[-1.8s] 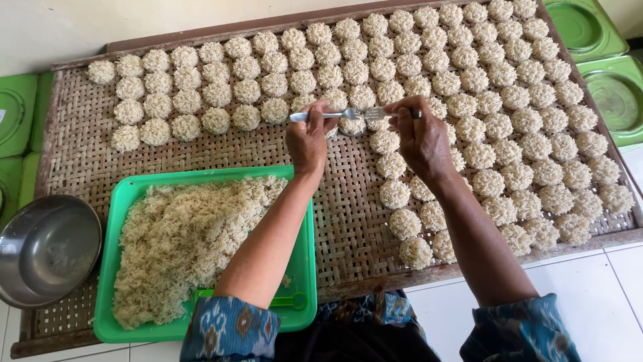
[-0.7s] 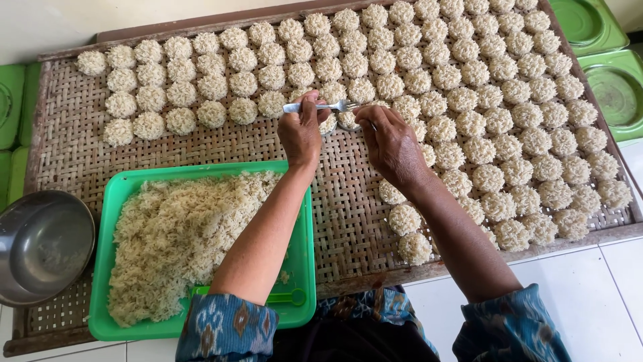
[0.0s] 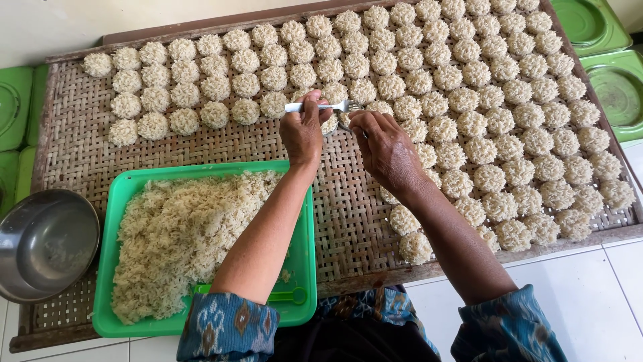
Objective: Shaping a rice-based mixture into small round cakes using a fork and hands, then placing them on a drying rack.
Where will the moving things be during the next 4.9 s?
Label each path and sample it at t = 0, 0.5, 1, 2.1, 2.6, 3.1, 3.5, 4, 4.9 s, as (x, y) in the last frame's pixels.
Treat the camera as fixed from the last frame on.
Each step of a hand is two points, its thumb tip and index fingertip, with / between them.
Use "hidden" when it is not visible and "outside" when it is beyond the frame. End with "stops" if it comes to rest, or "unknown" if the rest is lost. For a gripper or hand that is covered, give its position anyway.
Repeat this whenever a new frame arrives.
metal fork: (358, 107) (357, 106) (358, 107) (423, 85) hidden hidden hidden hidden (386, 100)
left hand: (311, 98)/(318, 92) (311, 97)/(318, 91) (310, 97)/(318, 91) (300, 93)/(301, 81) (308, 94)/(315, 84) (307, 94)/(314, 84) (307, 94)/(314, 84) (301, 92)/(309, 83) (308, 98)/(313, 91)
right hand: (354, 126)/(354, 128) (352, 126)/(353, 129) (351, 126)/(351, 130) (438, 70)/(431, 75) (393, 103)/(382, 107) (344, 129)/(339, 125) (344, 130)/(338, 126) (357, 110)/(354, 112) (397, 89)/(393, 93)

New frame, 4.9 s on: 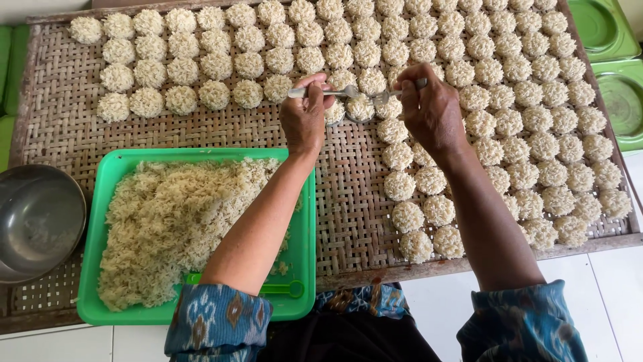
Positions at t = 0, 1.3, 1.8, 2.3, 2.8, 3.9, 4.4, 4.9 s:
metal fork: (325, 93) (319, 104) (322, 104) (327, 90) (328, 95) (330, 96) (324, 96) (310, 83)
metal fork: (398, 92) (385, 107) (383, 108) (403, 86) (401, 89) (409, 91) (397, 99) (385, 93)
left hand: (318, 83)/(323, 76) (310, 94)/(316, 88) (314, 96)/(322, 90) (319, 80)/(325, 75) (318, 87)/(327, 80) (322, 86)/(330, 82) (312, 87)/(321, 80) (302, 73)/(307, 68)
right hand: (411, 80)/(406, 84) (400, 100)/(395, 101) (400, 102)/(395, 105) (420, 77)/(411, 79) (415, 81)/(408, 84) (426, 81)/(418, 85) (409, 90)/(404, 92) (398, 81)/(393, 88)

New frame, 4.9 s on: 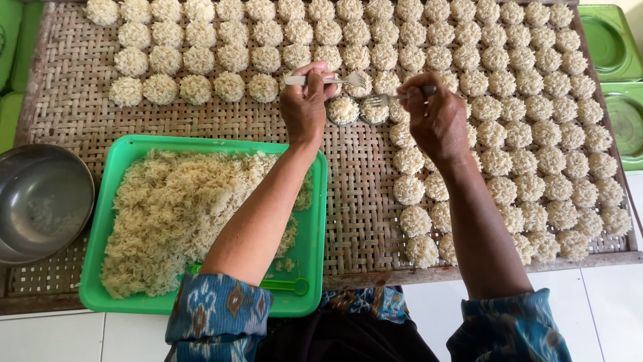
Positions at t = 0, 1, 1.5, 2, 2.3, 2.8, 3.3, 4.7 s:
metal fork: (325, 80) (334, 99) (340, 101) (337, 97) (332, 98) (339, 99) (342, 92) (276, 132)
metal fork: (400, 96) (411, 102) (415, 92) (405, 95) (399, 103) (417, 100) (412, 96) (397, 103)
left hand: (319, 70)/(323, 65) (325, 89)/(335, 86) (332, 92)/(339, 87) (329, 87)/(336, 82) (323, 89)/(332, 84) (331, 87)/(337, 83) (335, 82)/(341, 76) (267, 126)/(286, 124)
right hand: (415, 84)/(409, 91) (429, 91)/(418, 94) (431, 83)/(422, 84) (420, 86)/(414, 86) (414, 96)/(407, 96) (429, 94)/(422, 95) (424, 88)/(416, 89) (415, 100)/(405, 99)

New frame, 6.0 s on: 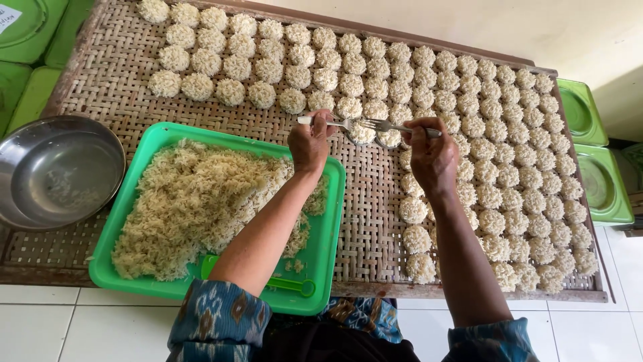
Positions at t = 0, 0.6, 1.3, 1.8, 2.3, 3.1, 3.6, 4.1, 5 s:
metal fork: (328, 123) (326, 124) (338, 120) (341, 119) (342, 120) (329, 116) (339, 116) (335, 117) (328, 122)
metal fork: (401, 128) (388, 136) (410, 126) (413, 128) (402, 130) (392, 125) (407, 122) stops
left hand: (322, 115)/(330, 113) (320, 117)/(329, 114) (334, 111)/(343, 111) (336, 113)/(344, 110) (337, 112)/(343, 109) (324, 107)/(330, 105) (333, 108)/(340, 105) (329, 109)/(336, 106) (324, 114)/(332, 112)
right hand: (420, 129)/(411, 126) (403, 134)/(398, 137) (424, 126)/(417, 125) (426, 127)/(419, 125) (419, 130)/(410, 130) (408, 124)/(400, 124) (425, 120)/(417, 120) stops

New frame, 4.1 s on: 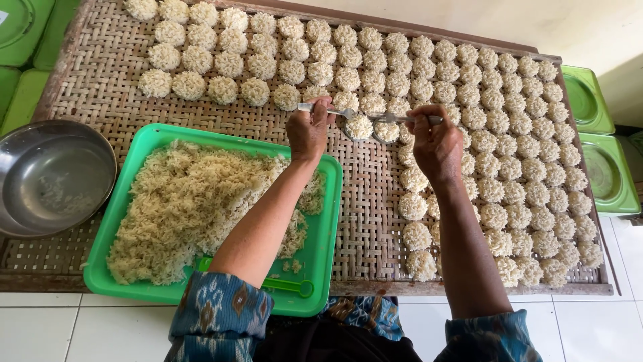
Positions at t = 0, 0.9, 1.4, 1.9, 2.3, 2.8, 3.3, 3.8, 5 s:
metal fork: (329, 111) (321, 116) (323, 117) (321, 116) (309, 106) (324, 116) (343, 123) (331, 107) (353, 106)
metal fork: (407, 119) (401, 120) (396, 129) (390, 128) (380, 117) (400, 125) (396, 129) (399, 113) (359, 111)
left hand: (322, 103)/(329, 99) (316, 108)/(325, 106) (314, 108)/(323, 105) (312, 108)/(322, 105) (302, 95)/(310, 92) (319, 105)/(327, 104) (339, 114)/(346, 113) (327, 99)/(334, 96) (358, 115)/(364, 109)
right hand: (421, 114)/(414, 114) (419, 117)/(411, 116) (409, 126)/(406, 129) (405, 126)/(401, 128) (392, 115)/(385, 117) (412, 120)/(406, 121) (407, 127)/(398, 127) (413, 112)/(408, 113) (414, 89)/(416, 86)

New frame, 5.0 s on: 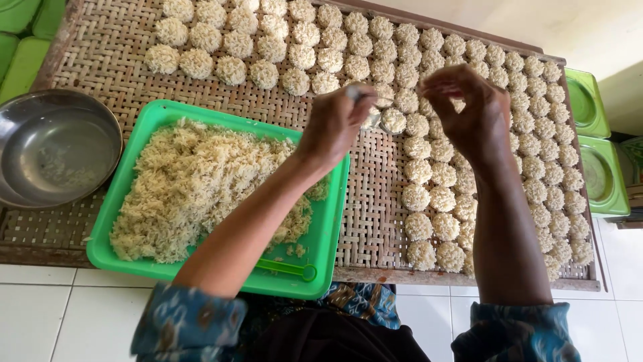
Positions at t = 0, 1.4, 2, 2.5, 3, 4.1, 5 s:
metal fork: (366, 96) (287, 167) (289, 172) (283, 176) (278, 185) (263, 187) (260, 188)
metal fork: (372, 102) (273, 181) (276, 185) (269, 189) (260, 198) (244, 203) (243, 205)
metal ring mold: (393, 123) (391, 121) (389, 120) (398, 116) (392, 149) stops
left hand: (370, 105)/(376, 99) (287, 160)/(296, 159) (290, 167)/(298, 165) (284, 169)/(294, 167) (279, 179)/(289, 175) (261, 182)/(273, 180) (258, 182)/(269, 181)
right hand: (429, 83)/(431, 80) (391, 137)/(393, 109) (391, 137)/(393, 107) (397, 131)/(394, 102) (395, 165)/(386, 136) (368, 133)/(367, 104) (367, 133)/(364, 102)

